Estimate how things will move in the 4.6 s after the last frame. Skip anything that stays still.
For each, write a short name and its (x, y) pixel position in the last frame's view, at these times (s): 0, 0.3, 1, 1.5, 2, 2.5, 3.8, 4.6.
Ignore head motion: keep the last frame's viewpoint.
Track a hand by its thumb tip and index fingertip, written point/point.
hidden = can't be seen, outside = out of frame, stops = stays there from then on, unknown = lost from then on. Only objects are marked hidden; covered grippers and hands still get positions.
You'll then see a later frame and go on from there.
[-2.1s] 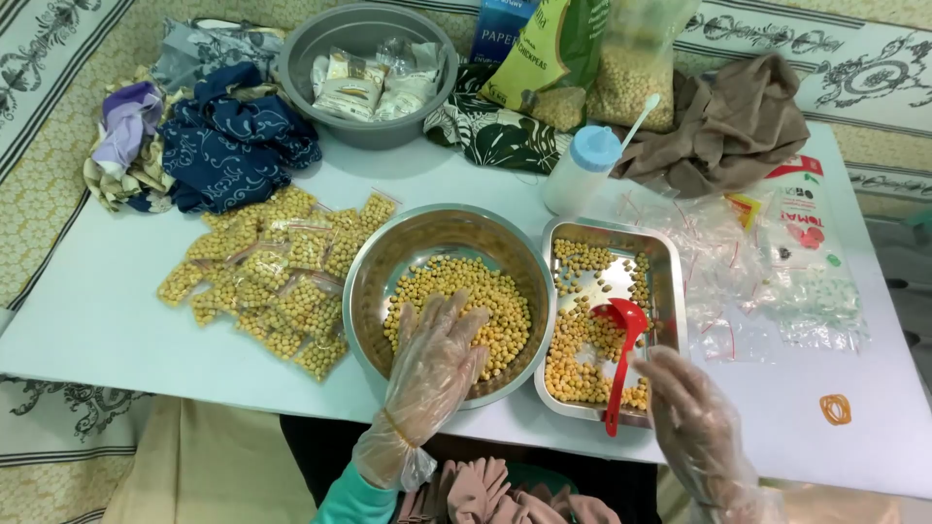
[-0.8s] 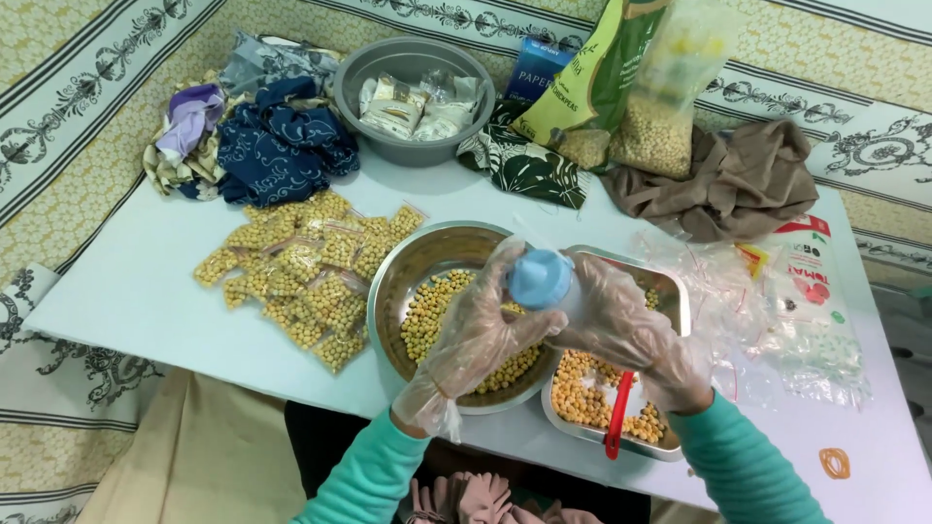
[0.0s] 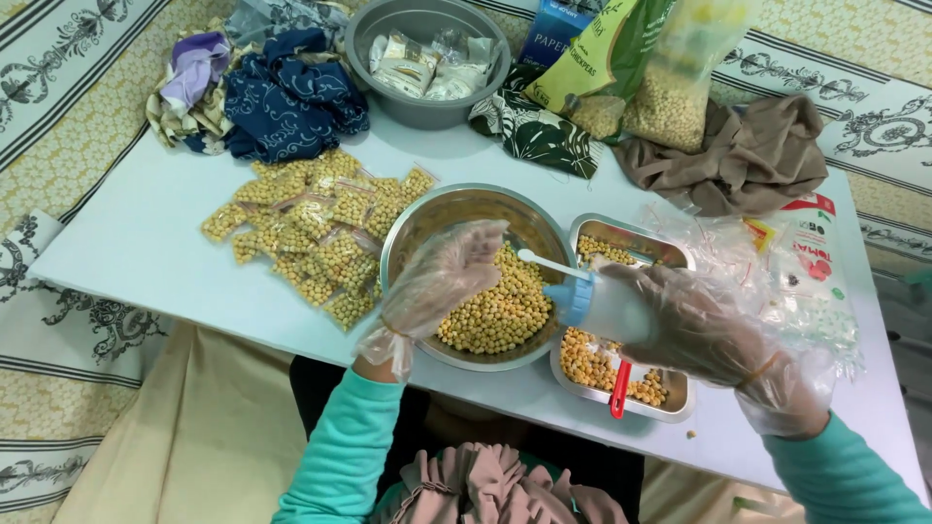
white plastic bottle with blue lid: (604, 306) (569, 268) (554, 312) (510, 235) (555, 298) (552, 246) (665, 185) (585, 164)
left hand: (504, 274)/(508, 219) (494, 247)/(499, 224) (495, 310)/(508, 299) (476, 233)/(470, 217) (524, 293)/(530, 276) (527, 247)/(531, 228) (501, 221)/(501, 195) (475, 267)/(473, 241)
right hand: (626, 337)/(594, 260) (618, 278)/(569, 225) (591, 303)/(548, 270) (554, 221)/(515, 201) (603, 274)/(568, 264) (582, 240)/(565, 219) (632, 219)/(665, 167) (554, 180)/(581, 157)

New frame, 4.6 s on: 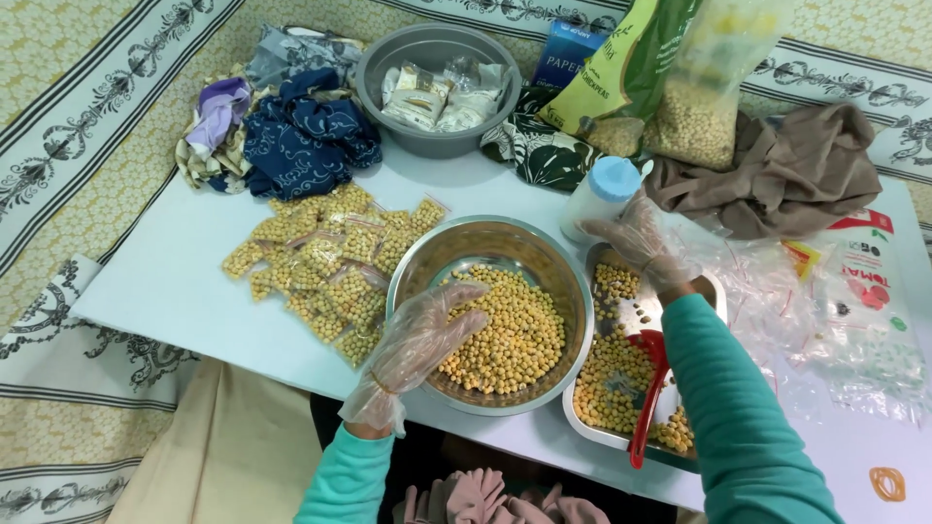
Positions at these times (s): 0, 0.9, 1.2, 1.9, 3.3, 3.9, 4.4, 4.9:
left hand: (481, 322)/(479, 292) (505, 315)/(479, 300) (499, 329)/(496, 291) (500, 337)/(490, 303) (494, 334)/(496, 311) (486, 364)/(485, 333) (502, 341)/(490, 307) (497, 317)/(501, 288)
right hand: (569, 218)/(597, 192) (517, 354)/(505, 294) (508, 327)/(511, 272) (519, 340)/(505, 297) (514, 342)/(514, 296) (522, 379)/(488, 296) (502, 333)/(497, 295) (489, 323)/(489, 283)

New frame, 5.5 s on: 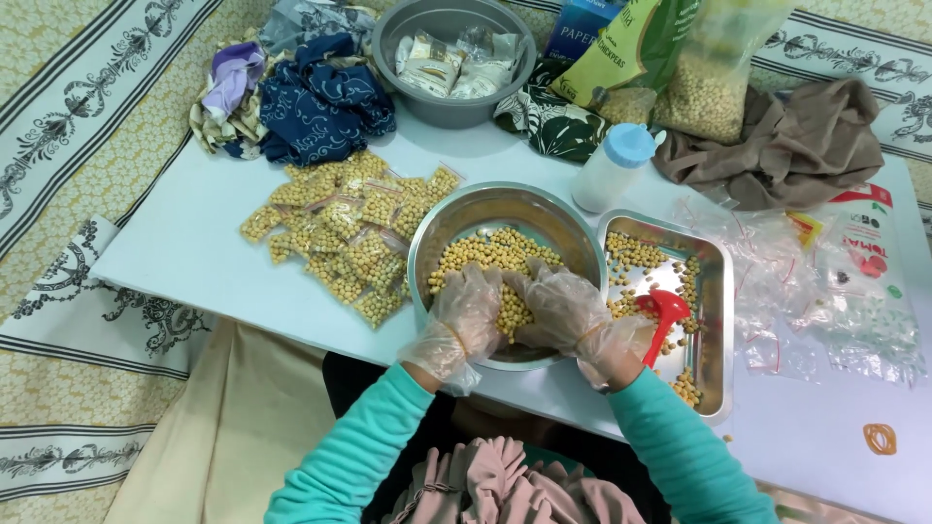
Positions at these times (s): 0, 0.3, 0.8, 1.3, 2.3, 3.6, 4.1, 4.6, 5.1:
heap of loose yellow chickpeas: (507, 284) (508, 275) (503, 285) (504, 274) (506, 279) (507, 286) (519, 279) (536, 293) (536, 293)
left hand: (488, 329)/(487, 284) (512, 315)/(509, 288) (494, 334)/(476, 258) (491, 278)/(491, 241) (509, 348)/(504, 297) (495, 347)/(487, 297) (517, 291)/(508, 257) (521, 284)/(518, 299) (561, 286)/(563, 261)
right hand: (516, 338)/(508, 275) (560, 299)/(539, 269) (532, 322)/(506, 249) (490, 287)/(503, 243) (536, 341)/(516, 288) (535, 339)/(509, 287) (533, 279)/(531, 234) (564, 284)/(548, 270) (582, 297)/(573, 275)

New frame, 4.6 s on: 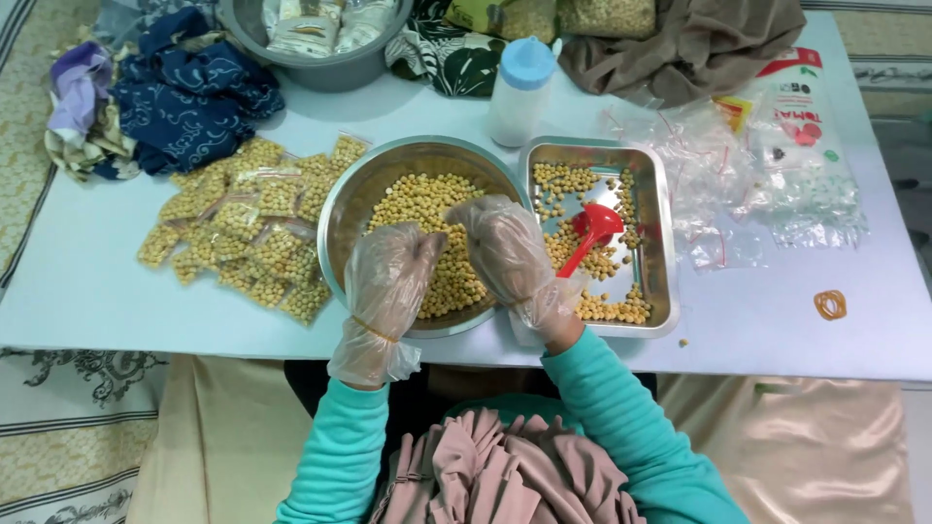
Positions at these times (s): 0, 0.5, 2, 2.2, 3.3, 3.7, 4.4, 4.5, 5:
left hand: (431, 239)/(433, 257) (476, 232)/(474, 205) (539, 365)/(544, 355) (533, 349)/(524, 352) (550, 330)/(540, 339) (556, 331)/(542, 334) (577, 309)/(583, 298) (579, 311)/(582, 307) (583, 350)/(591, 321)
right hand: (473, 230)/(450, 219) (498, 239)/(485, 217) (640, 318)/(643, 305) (606, 308)/(598, 301) (581, 346)/(571, 339) (568, 330)/(561, 333) (606, 291)/(592, 282) (603, 297)/(588, 290) (622, 308)/(621, 297)

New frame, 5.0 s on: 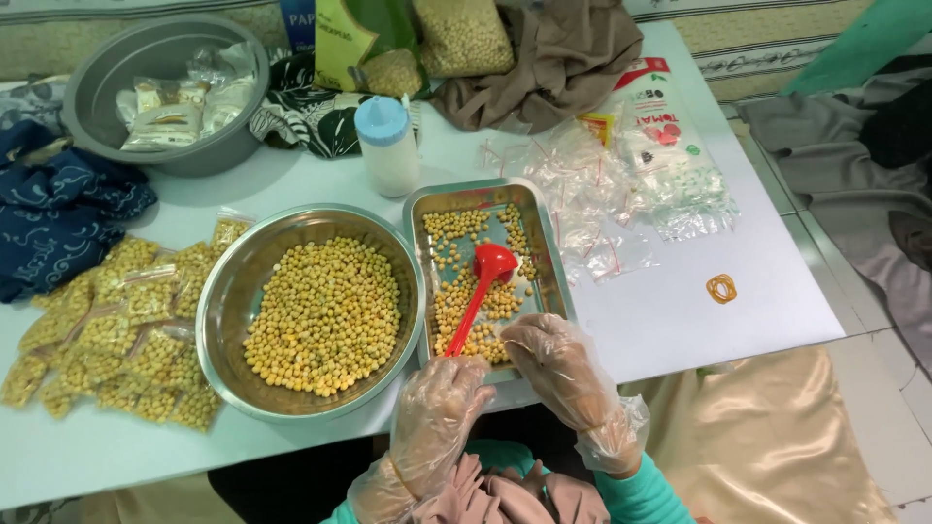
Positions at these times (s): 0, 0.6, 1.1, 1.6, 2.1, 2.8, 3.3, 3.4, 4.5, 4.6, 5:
small clear zip bag: hidden (618, 258) (619, 266) (452, 339) (333, 378) (229, 358) (277, 353) (281, 351) (290, 349) (288, 350) (287, 342)
left hand: (487, 395)/(486, 364) (571, 298)/(573, 288) (575, 315)/(576, 275) (474, 354)/(435, 306) (367, 371)/(315, 344) (263, 359)/(220, 331) (301, 357)/(271, 324) (308, 350)/(276, 323) (313, 345)/(284, 319) (304, 342)/(282, 319) (313, 350)/(277, 320)
right hand: (507, 347)/(504, 337) (613, 252)/(627, 252) (614, 277)/(615, 283) (472, 340)/(473, 341) (343, 365)/(350, 351) (316, 344)/(303, 292) (323, 336)/(324, 318) (308, 334)/(303, 314) (335, 356)/(325, 331) (326, 338)/(324, 327) (300, 332)/(281, 319)

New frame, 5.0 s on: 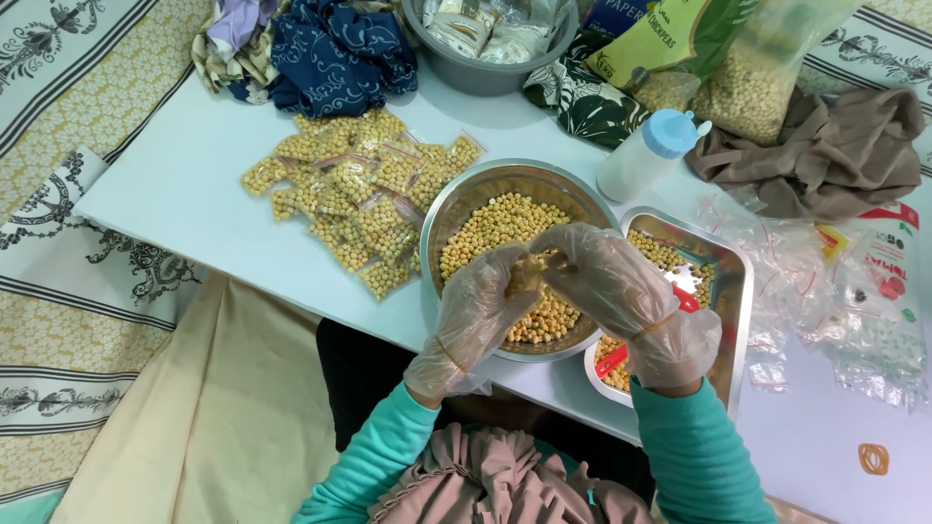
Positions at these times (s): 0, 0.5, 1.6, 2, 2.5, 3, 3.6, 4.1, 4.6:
small clear zip bag: (526, 274) (522, 275) (545, 285) (544, 286) (543, 290) (543, 293) (542, 300) stops
left hand: (543, 293)/(529, 251) (541, 288)/(529, 248) (557, 282)/(549, 276) (544, 280)/(535, 281) (542, 283)/(536, 284) (539, 284)/(532, 291) (544, 289)/(531, 298) (548, 291)/(540, 297) (543, 284)/(531, 295)
right hand: (554, 274)/(533, 252) (532, 286)/(530, 277) (538, 280)/(541, 279) (550, 277)/(538, 284) (551, 282)/(549, 294) (547, 281)/(543, 294) (545, 288)/(540, 295) (555, 288)/(551, 294) (556, 291)/(553, 300)

